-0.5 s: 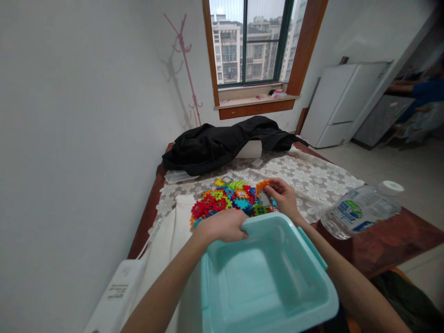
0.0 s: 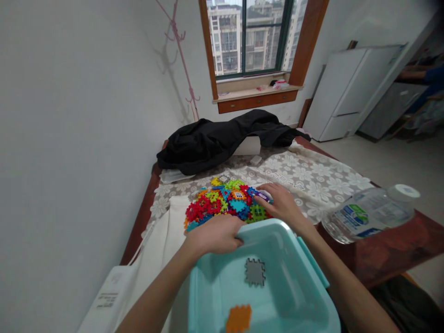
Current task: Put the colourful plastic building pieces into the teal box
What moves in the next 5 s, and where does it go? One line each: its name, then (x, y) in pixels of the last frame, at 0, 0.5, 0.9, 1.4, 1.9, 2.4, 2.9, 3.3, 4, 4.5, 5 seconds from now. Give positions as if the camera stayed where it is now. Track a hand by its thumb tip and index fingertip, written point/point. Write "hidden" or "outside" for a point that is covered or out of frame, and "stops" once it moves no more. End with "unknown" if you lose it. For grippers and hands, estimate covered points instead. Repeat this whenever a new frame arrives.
teal plastic box: (262, 282) (251, 266) (251, 267) (261, 275) (262, 279) (263, 286) (262, 284) (262, 287) (260, 280) (262, 280) (263, 284)
purple window building piece: (264, 195) (261, 189) (225, 272) stops
orange window building piece: hidden (258, 198) (281, 288) stops
lime green building piece: hidden hidden hidden (259, 213) (272, 206) (269, 265) stops
turquoise building piece: hidden hidden hidden hidden (268, 210) (248, 270) stops
right hand: (255, 197)/(255, 194) (265, 187)/(262, 186) (253, 197)/(253, 201) (257, 212)/(252, 205) (270, 204)/(271, 197) (255, 195)/(254, 187) (252, 200)/(244, 188) (249, 199)/(246, 185) (250, 201)/(244, 194) (244, 203)/(239, 189) (243, 204)/(239, 193)

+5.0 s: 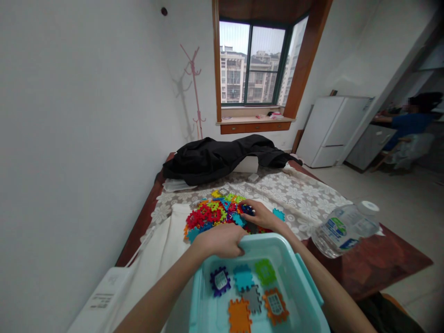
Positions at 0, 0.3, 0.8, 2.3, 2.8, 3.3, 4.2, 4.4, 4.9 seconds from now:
teal plastic box: (257, 288) (258, 288) (258, 290) (257, 297) (258, 298) (258, 298) (262, 298) (262, 294) (262, 291)
bunch of red, blue and purple pieces: hidden hidden hidden (246, 213) (244, 215) (254, 207) (251, 297) (256, 302) (256, 302)
right hand: (242, 214)/(238, 205) (243, 211)/(241, 202) (242, 217)/(238, 206) (241, 220)/(237, 209) (244, 217)/(241, 213) (250, 206)/(251, 207) outside/(234, 296) (269, 224)/(260, 223) (270, 220)/(268, 209)

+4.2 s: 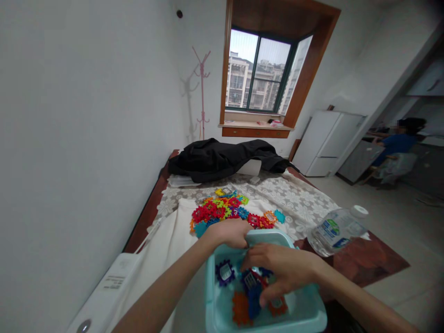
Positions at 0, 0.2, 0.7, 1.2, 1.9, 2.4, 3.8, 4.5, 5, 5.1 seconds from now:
teal plastic box: (264, 287) (264, 283) (264, 281) (262, 283) (269, 273) stops
left hand: (245, 250)/(249, 246) (246, 250)/(249, 245) (245, 251)/(249, 246) (259, 237)/(254, 230) (222, 227)/(217, 206) (216, 220)/(217, 213) (235, 242)/(248, 248) (217, 233)/(230, 224) (225, 244)/(226, 217) (226, 244)/(225, 217)
right hand: (263, 317)/(242, 281) (275, 219)/(266, 219) (271, 220)/(269, 210) (273, 220)/(268, 212) (238, 227)/(233, 207) (239, 228)/(235, 213) (240, 225)/(235, 209) (239, 228)/(235, 211) (243, 224)/(242, 217) (244, 222)/(244, 217)

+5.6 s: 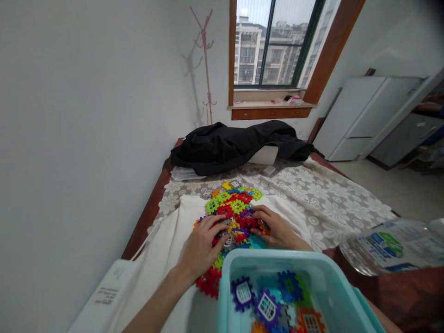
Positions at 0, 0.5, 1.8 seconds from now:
left hand: (227, 235)/(230, 230) (233, 245)/(231, 223) (260, 320)/(271, 303)
right hand: (253, 232)/(247, 217) (268, 210)/(271, 207) (385, 239)/(335, 233)

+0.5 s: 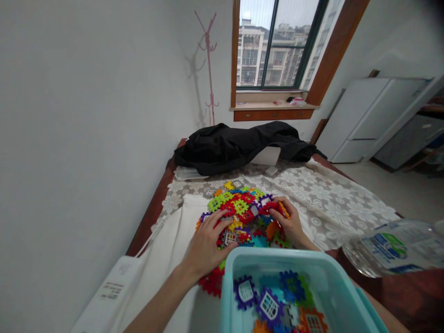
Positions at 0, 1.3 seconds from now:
left hand: (234, 244)/(233, 223) (263, 314)/(274, 297)
right hand: (270, 210)/(273, 207) (385, 238)/(336, 231)

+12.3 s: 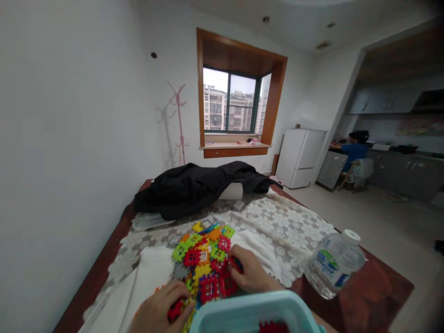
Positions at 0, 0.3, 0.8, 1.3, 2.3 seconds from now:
handful of red, turquoise and green pieces: (234, 265) (252, 252) (308, 290) outside outside
handful of yellow, blue and purple pieces: (178, 309) (169, 308) (160, 306) (145, 306) outside
left hand: (191, 301)/(189, 302) (180, 285)/(180, 290) (167, 277)/(171, 278) (152, 280)/(153, 278) outside/(213, 315)
right hand: (234, 269)/(226, 262) (249, 242)/(248, 242) (351, 322)/(310, 308) (264, 321)/(254, 319) outside/(210, 271)

